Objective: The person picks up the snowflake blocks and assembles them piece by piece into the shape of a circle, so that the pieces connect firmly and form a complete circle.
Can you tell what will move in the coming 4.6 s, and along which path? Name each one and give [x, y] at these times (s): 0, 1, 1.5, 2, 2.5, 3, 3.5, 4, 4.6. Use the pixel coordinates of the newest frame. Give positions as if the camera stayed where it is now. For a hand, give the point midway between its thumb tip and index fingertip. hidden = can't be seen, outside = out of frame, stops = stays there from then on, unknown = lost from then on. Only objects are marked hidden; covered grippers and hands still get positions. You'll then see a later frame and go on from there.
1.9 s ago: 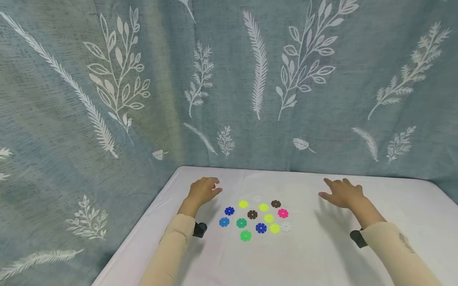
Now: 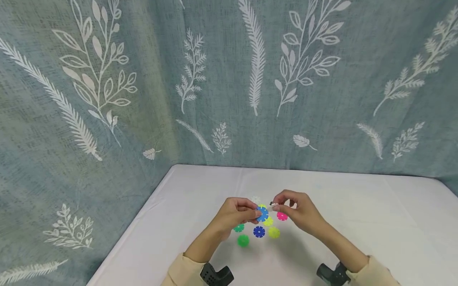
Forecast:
light blue snowflake block: [262, 214] [258, 218] [249, 221] [248, 218] [252, 218] [253, 221] [253, 228] [246, 224] hidden
white snowflake block: [271, 207] [262, 211] [252, 215] [252, 213] [253, 210] [256, 212] [257, 218] [251, 220] hidden
pink snowflake block: [282, 215] [282, 215] [282, 215] [283, 213] [268, 208] [266, 210] [264, 216] [259, 218] [250, 213]
left hand: [251, 210] [251, 210] [246, 212] [242, 207] [245, 207] [247, 211] [248, 216] [251, 217] [241, 211]
right hand: [262, 205] [253, 211] [273, 203] [274, 212] [260, 206] [258, 207] [256, 213] [251, 215] [265, 203]

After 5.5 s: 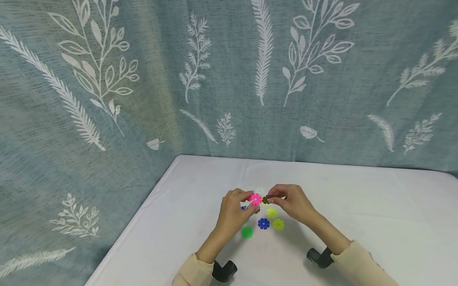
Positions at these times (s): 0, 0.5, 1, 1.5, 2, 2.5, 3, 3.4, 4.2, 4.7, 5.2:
light blue snowflake block: hidden [250, 222] [246, 228] [241, 231] [243, 232] [244, 232] [242, 231] [247, 240] [249, 252] [253, 254] [259, 253]
white snowflake block: hidden hidden [248, 220] [239, 223] [240, 224] [242, 224] hidden hidden [248, 245] [251, 245] [256, 245]
pink snowflake block: [255, 199] [255, 204] [254, 213] [245, 215] [246, 215] [248, 215] [248, 218] [253, 222] [247, 235] [248, 234] [252, 234]
brown snowflake block: [266, 199] [265, 201] [257, 204] [254, 208] [255, 208] [256, 207] [255, 208] [258, 215] [254, 226] stops
yellow snowflake block: [272, 213] [272, 213] [272, 213] [272, 213] [274, 212] [265, 203] [263, 207] [265, 213] [260, 218] stops
yellow snowflake block: [278, 224] [278, 224] [278, 224] [278, 224] [278, 224] [278, 224] [278, 224] [278, 224] [278, 224] [280, 223] [270, 215]
left hand: [247, 198] [249, 203] [248, 203] [241, 206] [242, 205] [242, 204] [245, 207] [248, 213] [248, 217] [246, 214] [247, 213]
right hand: [258, 198] [254, 200] [249, 203] [263, 206] [264, 210] [257, 199] [255, 202] [255, 207] [263, 216] [268, 222] [259, 211]

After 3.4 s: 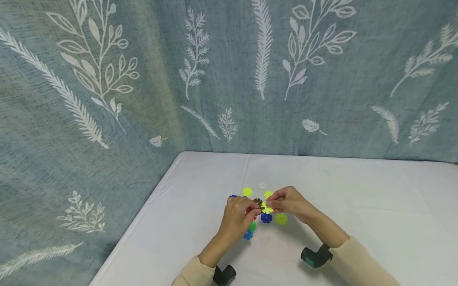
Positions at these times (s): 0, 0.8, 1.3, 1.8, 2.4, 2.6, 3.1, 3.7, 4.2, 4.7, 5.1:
light blue snowflake block: [248, 234] [251, 245] [255, 247] [261, 247] [261, 246] [260, 248] [262, 247] [258, 254] [255, 254] [255, 255] [249, 256]
white snowflake block: hidden [250, 239] [253, 239] [258, 239] [259, 238] [257, 239] [257, 241] [249, 247] [247, 247] stops
pink snowflake block: [255, 217] [249, 229] [250, 228] [254, 228] [255, 227] [253, 229] [252, 232] [247, 237] stops
brown snowflake block: [260, 210] [255, 221] [254, 220] [257, 220] [257, 219] [256, 221] [254, 222] [247, 228] [244, 230] [245, 231] [242, 234]
yellow snowflake block: [267, 207] [262, 213] [260, 212] [262, 210] [263, 209] [262, 211] [257, 212] [252, 220] [248, 222] [246, 225] [243, 226]
yellow snowflake block: [281, 218] [281, 218] [282, 217] [271, 210] [269, 206] [267, 208] [264, 206] [257, 211] [253, 212] [255, 211] [259, 213]
right hand: [257, 202] [264, 210] [270, 216] [261, 206] [260, 202] [259, 204] [255, 206] [252, 210] [257, 215] [254, 204] [256, 207]

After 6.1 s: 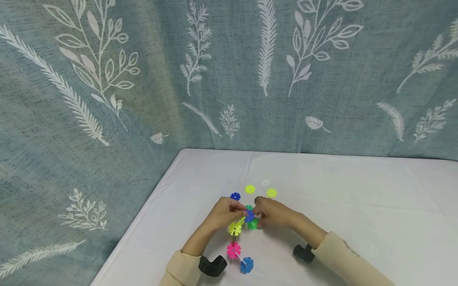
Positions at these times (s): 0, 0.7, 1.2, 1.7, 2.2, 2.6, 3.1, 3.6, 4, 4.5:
light blue snowflake block: [246, 265] [263, 257] [267, 252] [265, 252] [270, 255] [263, 254] [261, 250] [263, 253] [260, 256] [270, 263]
white snowflake block: [240, 258] [255, 253] [260, 250] [259, 249] [263, 252] [254, 254] [253, 250] [254, 253] [253, 254] [261, 263]
pink snowflake block: [233, 250] [248, 246] [251, 244] [251, 244] [254, 247] [245, 252] [244, 249] [245, 250] [243, 252] [251, 264]
brown snowflake block: [234, 239] [245, 235] [248, 233] [247, 233] [250, 237] [240, 242] [238, 242] [240, 242] [238, 243] [244, 257]
yellow snowflake block: [235, 228] [244, 225] [245, 224] [244, 224] [247, 227] [237, 234] [233, 233] [236, 233] [235, 234] [238, 249]
yellow snowflake block: [242, 221] [249, 216] [248, 215] [248, 214] [250, 217] [239, 226] [234, 225] [238, 225] [238, 231] [238, 238]
dark blue snowflake block: [249, 215] [255, 209] [253, 206] [252, 205] [255, 209] [242, 219] [238, 217] [242, 217] [242, 217] [238, 228]
green snowflake block: [253, 224] [262, 207] [261, 204] [261, 202] [259, 204] [247, 210] [242, 208] [247, 208] [248, 210] [244, 221]
right hand: [246, 220] [256, 205] [254, 201] [253, 200] [250, 202] [241, 205] [240, 208] [247, 199] [246, 202] [242, 204]

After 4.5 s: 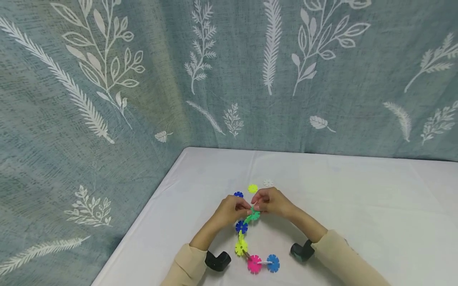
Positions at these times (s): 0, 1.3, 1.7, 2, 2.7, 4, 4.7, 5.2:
light blue snowflake block: [273, 263] [280, 253] [284, 254] [286, 251] [270, 237] [283, 250] [279, 250] [279, 247]
white snowflake block: [264, 263] [272, 255] [278, 256] [280, 254] [266, 242] [277, 254] [274, 254] [275, 251]
pink snowflake block: [254, 264] [263, 257] [268, 260] [272, 259] [261, 250] [269, 260] stops
brown snowflake block: [247, 256] [254, 251] [259, 253] [262, 255] [251, 248] [259, 256] stops
yellow snowflake block: [241, 248] [247, 245] [250, 247] [253, 250] [241, 249] [249, 253] stops
yellow snowflake block: [241, 238] [244, 235] [248, 237] [248, 241] [235, 242] [244, 243] [241, 248] [242, 246]
dark blue snowflake block: [241, 227] [243, 223] [245, 227] [245, 232] [229, 235] [242, 235] [236, 240] [236, 238]
green snowflake block: [248, 220] [247, 215] [249, 218] [248, 222] [229, 226] hidden hidden [238, 229]
teal snowflake block: [254, 214] [252, 207] [254, 211] [251, 214] [232, 219] [249, 218] hidden hidden
brown snowflake block: hidden [261, 204] [260, 206] [256, 208] [236, 208] [252, 209] [242, 210] hidden
dark blue snowflake block: [238, 195] [238, 195] [238, 195] [238, 195] [237, 195] [259, 204] [251, 207] [246, 203]
left hand: [241, 208] [239, 204] [241, 206] [241, 208] [225, 209] [242, 206] [241, 206] [237, 202]
right hand: [245, 203] [252, 203] [252, 203] [247, 206] [229, 196] [250, 201] [243, 195] [246, 190]

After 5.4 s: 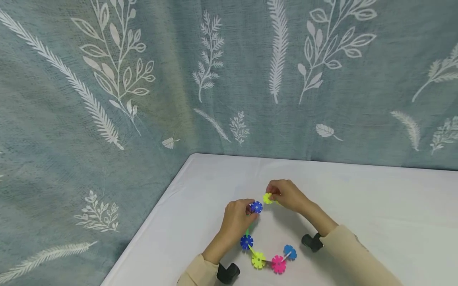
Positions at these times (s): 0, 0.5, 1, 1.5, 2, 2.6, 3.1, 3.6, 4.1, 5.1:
light blue snowflake block: [290, 253] [298, 247] [299, 246] [296, 243] [297, 241] [302, 241] [294, 238] [294, 238] [296, 238] [301, 233]
white snowflake block: [286, 257] [296, 253] [297, 251] [296, 247] [296, 245] [302, 248] [296, 244] [295, 242] [297, 243] [305, 238]
pink snowflake block: [278, 265] [288, 260] [292, 259] [291, 256] [292, 255] [298, 257] [294, 254] [293, 254] [295, 254] [305, 249]
brown snowflake block: [268, 262] [279, 258] [282, 261] [282, 258] [283, 259] [290, 261] [286, 261] [286, 259] [287, 259] [299, 257]
yellow snowflake block: [258, 260] [269, 257] [271, 260] [272, 261] [273, 261] [280, 264] [277, 265] [277, 264] [278, 263] [291, 263]
yellow snowflake block: [252, 250] [261, 248] [263, 252] [262, 255] [264, 255] [271, 259] [267, 262] [267, 260] [268, 259] [281, 261]
dark blue snowflake block: [246, 241] [255, 239] [256, 245] [255, 249] [256, 250] [261, 253] [258, 259] [257, 258] [259, 256] [271, 259]
green snowflake block: [248, 232] [255, 230] [255, 235] [252, 238] [252, 239] [257, 243] [251, 250] [250, 248] [254, 246] [263, 250]
teal snowflake block: hidden hidden [256, 229] [252, 231] [253, 231] [255, 235] [248, 242] [248, 241] [251, 239] [257, 242]
dark blue snowflake block: [256, 207] [263, 204] [259, 207] [259, 213] [259, 214] [261, 216] [253, 214] [252, 214] [254, 212] hidden
yellow snowflake block: [268, 198] [272, 203] [267, 206] [264, 207] [264, 207] [264, 210] [257, 213] [256, 211] [256, 210] hidden
yellow snowflake block: hidden hidden hidden [279, 200] [273, 204] [271, 206] [263, 211] [261, 209] stops
white snowflake block: [274, 190] [274, 190] [274, 190] [274, 190] [274, 190] [274, 190] [274, 190] [274, 194] [276, 202] [272, 204]
left hand: [247, 207] [255, 204] [256, 203] [251, 206] [250, 206] [253, 208] [252, 211] [251, 207] [254, 205] [256, 208]
right hand: [258, 196] [264, 200] [259, 202] [270, 199] [264, 199] [262, 202] [267, 188] [264, 192] [264, 202] [263, 205]

